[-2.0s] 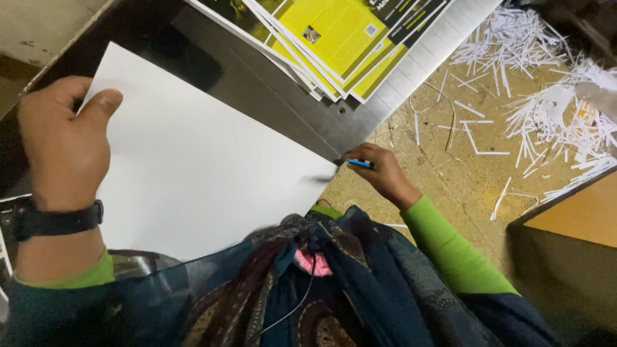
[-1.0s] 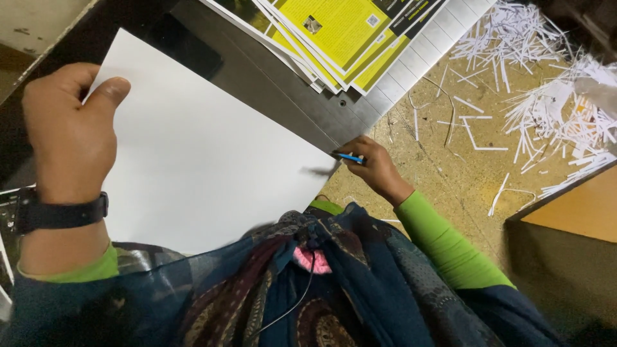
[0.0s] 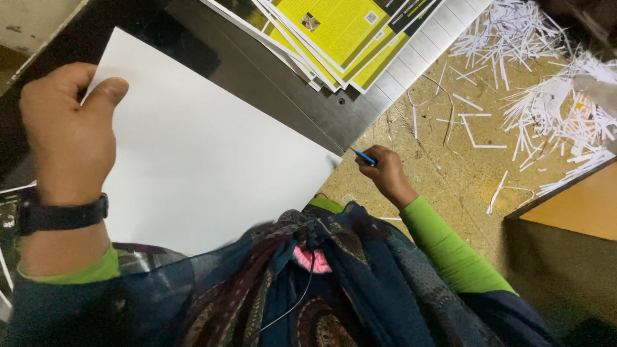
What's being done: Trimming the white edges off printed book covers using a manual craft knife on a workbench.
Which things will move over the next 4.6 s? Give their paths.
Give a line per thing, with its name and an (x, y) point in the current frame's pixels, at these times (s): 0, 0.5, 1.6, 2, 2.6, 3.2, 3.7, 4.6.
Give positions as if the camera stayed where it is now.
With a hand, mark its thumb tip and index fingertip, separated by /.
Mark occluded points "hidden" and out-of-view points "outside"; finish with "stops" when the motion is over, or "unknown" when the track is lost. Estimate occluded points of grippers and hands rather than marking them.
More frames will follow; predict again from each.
blue craft knife: (363, 156) (370, 149) (357, 157) (351, 160) (375, 147) (358, 154) (354, 155) (386, 143)
yellow and black book cover sheet: (201, 159) (202, 156) (209, 154) (211, 154) (212, 153) (226, 156) (235, 159) (227, 164)
left hand: (125, 80)/(111, 92) (126, 79)/(117, 89) (140, 77)/(130, 91) (145, 80)/(134, 90) (144, 77)/(135, 90) (170, 83)/(154, 97) (185, 88)/(178, 97) (170, 94)/(153, 111)
right hand: (359, 163)/(358, 160) (355, 163)/(355, 158) (350, 162)/(347, 159) (352, 166)/(350, 163) (371, 157)/(364, 149) (350, 159)/(347, 155) (348, 163)/(344, 159) (379, 153)/(377, 156)

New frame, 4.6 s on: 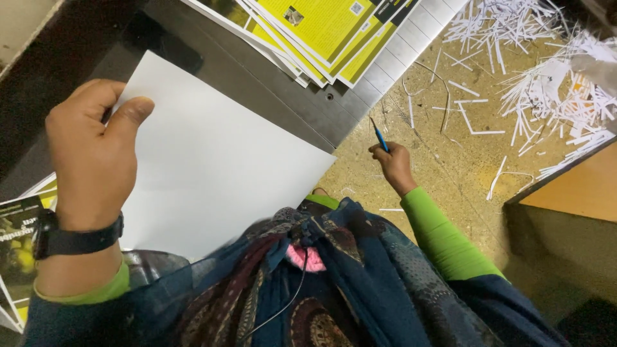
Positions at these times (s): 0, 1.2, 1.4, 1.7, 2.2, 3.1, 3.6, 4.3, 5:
blue craft knife: (380, 138) (437, 117) (417, 117) (331, 124) (334, 86) (331, 93) (361, 95) (187, 118) (151, 118)
yellow and black book cover sheet: (212, 172) (201, 188) (207, 193) (219, 198) (225, 170) (136, 181) (49, 248) (134, 221) (136, 223)
left hand: (147, 103)/(130, 122) (123, 122)/(108, 138) (125, 122)/(125, 126) (169, 119)/(171, 121) (97, 161)/(101, 155) outside outside (141, 150)/(132, 121) (151, 148)/(136, 120)
right hand: (373, 149)/(371, 152) (412, 134)/(424, 121) (384, 131)/(389, 121) (296, 152)/(300, 119) (297, 117)/(303, 104) (308, 117)/(305, 110) (343, 114)/(345, 100) (199, 130)/(186, 114) (161, 125)/(142, 114)

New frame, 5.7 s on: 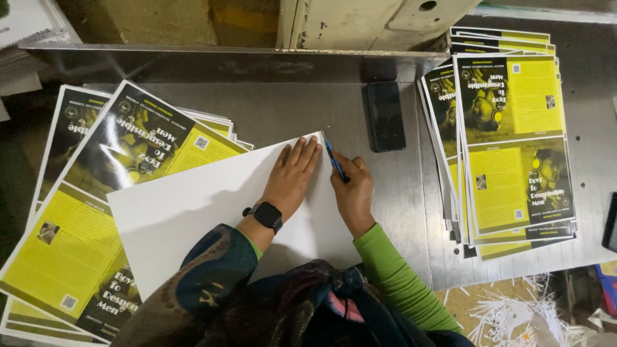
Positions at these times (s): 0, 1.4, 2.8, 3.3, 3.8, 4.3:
blue craft knife: (335, 161) (349, 208) (369, 270) (402, 264) (403, 197) (398, 232)
yellow and black book cover sheet: (233, 220) (234, 225) (232, 220) (239, 225) (271, 267) (276, 250)
left hand: (303, 172)/(319, 148) (332, 199)/(319, 147) (330, 199)/(319, 144) (305, 176)/(292, 143) (345, 204)/(342, 203) (344, 192)/(337, 191)
right hand: (336, 170)/(332, 154) (353, 219)/(348, 204) (375, 296)/(372, 274) (399, 284)/(400, 275) (380, 203)/(382, 196) (373, 242)/(377, 237)

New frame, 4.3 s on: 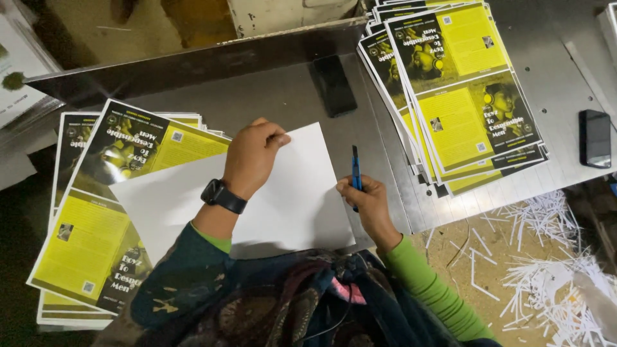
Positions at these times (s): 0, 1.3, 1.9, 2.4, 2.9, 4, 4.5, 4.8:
blue craft knife: (356, 173) (510, 258) (399, 201) (490, 226) (498, 215) (598, 159) outside (551, 238)
yellow and black book cover sheet: (246, 202) (259, 261) (274, 231) (390, 178) (387, 175) (475, 203) (445, 160) (441, 191)
left hand: (288, 138)/(285, 140) outside/(10, 66) (208, 74)/(277, 58) (239, 137)/(266, 127) (301, 164)/(298, 147) (492, 122)/(490, 157) (319, 142)/(283, 101) (337, 163)/(340, 148)
right hand: (335, 187)/(339, 183) (486, 263)/(522, 237) (372, 221)/(376, 203) (453, 223)/(461, 218) (464, 213)/(472, 210) (594, 151)/(616, 127) (575, 219)/(573, 210) (516, 235)/(510, 233)

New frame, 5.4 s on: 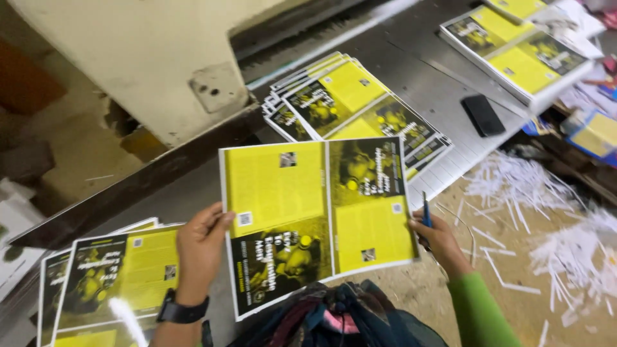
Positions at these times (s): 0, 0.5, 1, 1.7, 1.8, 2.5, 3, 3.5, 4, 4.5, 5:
blue craft knife: (426, 213) (384, 235) (339, 229) (250, 193) (250, 194) (259, 198) (270, 202) (284, 209) (289, 200) (259, 160) (347, 201)
yellow and black book cover sheet: (325, 214) (287, 218) (249, 249) (239, 256) (238, 256) (238, 255) (236, 255) (236, 256) (242, 253) (230, 235) (231, 221)
left hand: (233, 216)/(226, 202) (187, 203)/(186, 194) (178, 205)/(182, 199) (242, 212)/(234, 194) (243, 211)/(234, 195) (242, 210)/(234, 196) (243, 209)/(234, 195) (243, 209)/(235, 195) (209, 204)/(184, 191) (172, 177)/(174, 185) (141, 163)/(146, 169)
right hand: (412, 222)/(408, 222) (369, 254)/(377, 248) (345, 238)/(339, 230) (253, 199)/(244, 189) (254, 200)/(244, 190) (263, 203)/(255, 195) (274, 208)/(265, 200) (288, 213)/(279, 206) (295, 209)/(292, 202) (240, 174)/(243, 164) (327, 219)/(331, 211)

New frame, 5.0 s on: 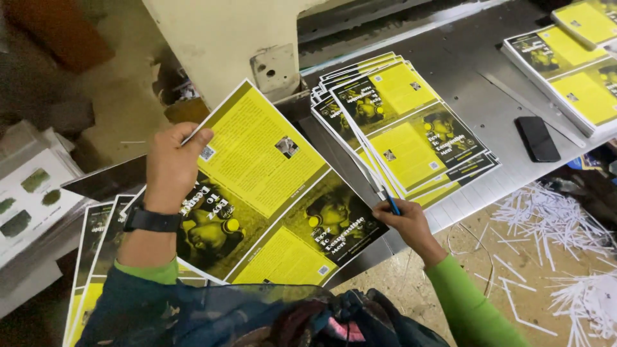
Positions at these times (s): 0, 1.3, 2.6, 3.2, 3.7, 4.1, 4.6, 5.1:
blue craft knife: (391, 202) (461, 204) (300, 222) (248, 186) (454, 309) (362, 275) (333, 241) (334, 218)
yellow and black book cover sheet: (270, 202) (375, 126) (409, 126) stops
yellow and black book cover sheet: (116, 270) (116, 270) (145, 285) (112, 291) (143, 275) (181, 283) (215, 254) (222, 242)
left hand: (210, 130)/(211, 137) (207, 193)/(193, 170) (182, 284)/(175, 267) (113, 321)/(112, 313) (156, 294)/(164, 277) (219, 320)/(234, 304) (208, 318)/(223, 302) (268, 195)/(270, 175)
right hand: (368, 217)/(373, 209) (431, 200)/(435, 202) (316, 219)/(302, 203) (263, 188)/(260, 168) (446, 314)/(453, 320) (342, 268)/(341, 267) (310, 255)/(314, 248) (333, 232)/(335, 218)

